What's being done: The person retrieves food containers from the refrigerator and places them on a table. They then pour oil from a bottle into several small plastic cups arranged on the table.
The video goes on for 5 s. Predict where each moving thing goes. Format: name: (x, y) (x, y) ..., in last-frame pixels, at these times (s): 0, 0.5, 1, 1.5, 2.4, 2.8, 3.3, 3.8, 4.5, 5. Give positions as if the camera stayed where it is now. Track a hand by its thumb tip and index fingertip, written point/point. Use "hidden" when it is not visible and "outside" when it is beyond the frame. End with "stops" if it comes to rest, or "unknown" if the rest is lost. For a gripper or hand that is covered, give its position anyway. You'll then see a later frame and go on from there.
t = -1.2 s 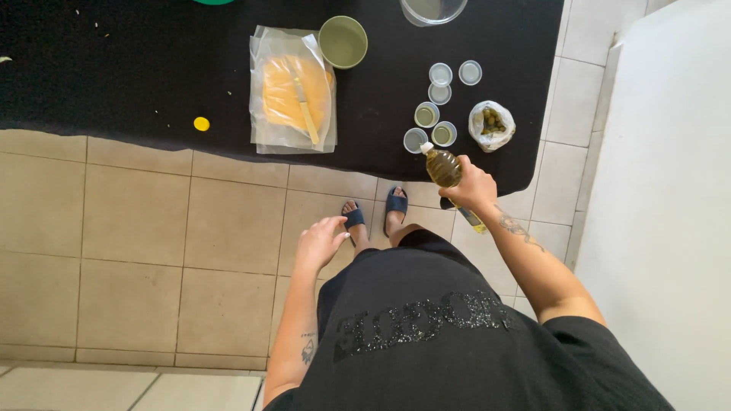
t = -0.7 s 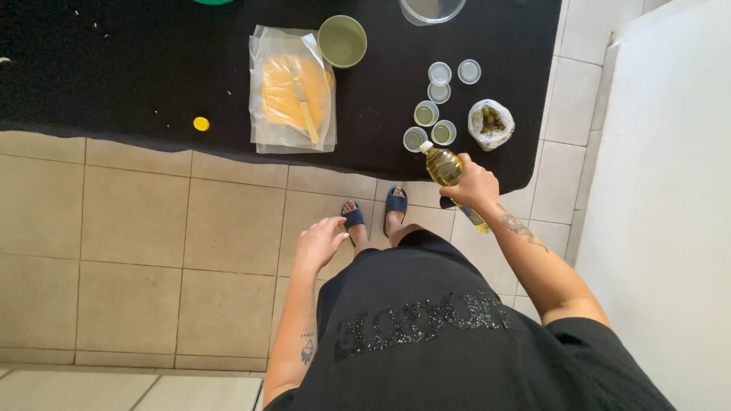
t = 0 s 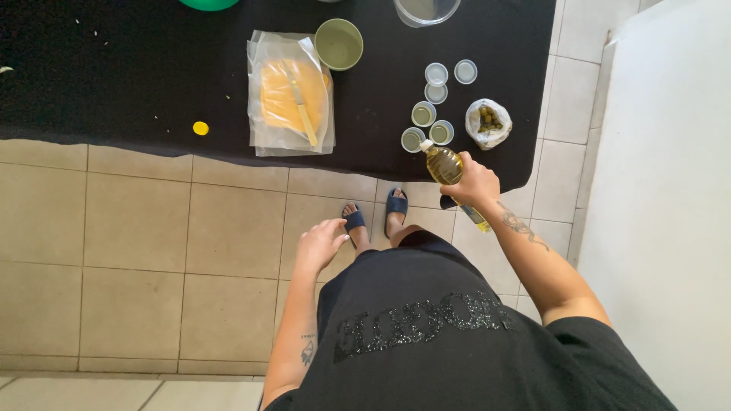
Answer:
plastic oil bottle: (455, 183) (449, 181) (450, 184) (441, 177) (474, 177) (471, 177) (475, 167) (570, 67) (492, 99) (378, 160)
left hand: (346, 237)/(346, 222) (345, 236)/(345, 221) (345, 236)/(346, 222) (345, 236)/(346, 221) (361, 230)/(362, 216) (356, 237)/(357, 223) (363, 233)/(364, 219) (386, 221)/(383, 207) (302, 177)/(287, 174) (216, 133)/(203, 117)
right hand: (433, 189)/(457, 161) (430, 188)/(453, 160) (430, 189)/(451, 162) (427, 184)/(447, 154) (456, 181)/(478, 157) (454, 181)/(478, 157) (459, 173)/(484, 145) (543, 74)/(601, 43) (477, 114)/(495, 69) (370, 185)/(370, 137)

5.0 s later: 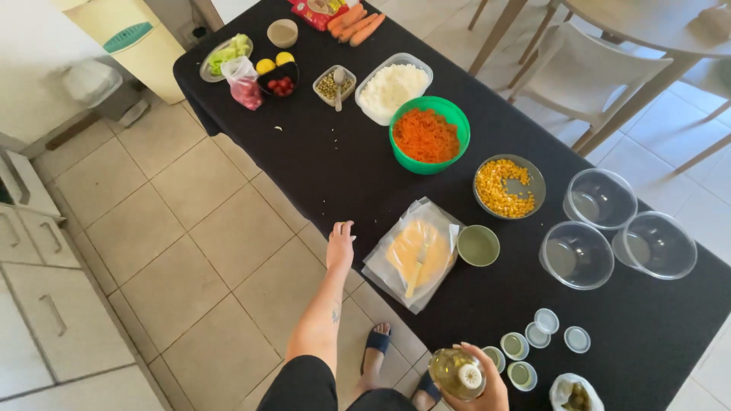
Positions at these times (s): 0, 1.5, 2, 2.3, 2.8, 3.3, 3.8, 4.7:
plastic oil bottle: (456, 372) outside (686, 394) (690, 389) (690, 389) (690, 389) hidden hidden
small plastic cup: (492, 358) (492, 358) (492, 358) (492, 358) (494, 357) (446, 348) (211, 371) outside
small plastic cup: (522, 376) (522, 376) (522, 376) (522, 376) (519, 370) (505, 378) (292, 335) outside
left hand: (348, 240)/(350, 225) outside/(574, 410) (463, 361)/(451, 382) (496, 387)/(490, 351) (495, 377)/(506, 334) (449, 365)/(435, 318) (216, 387)/(162, 363) outside
right hand: (435, 387)/(461, 347) outside/(527, 388) (660, 384)/outside (659, 395)/outside (515, 390)/(534, 356) (499, 393)/(510, 366) (283, 358)/(276, 328) outside

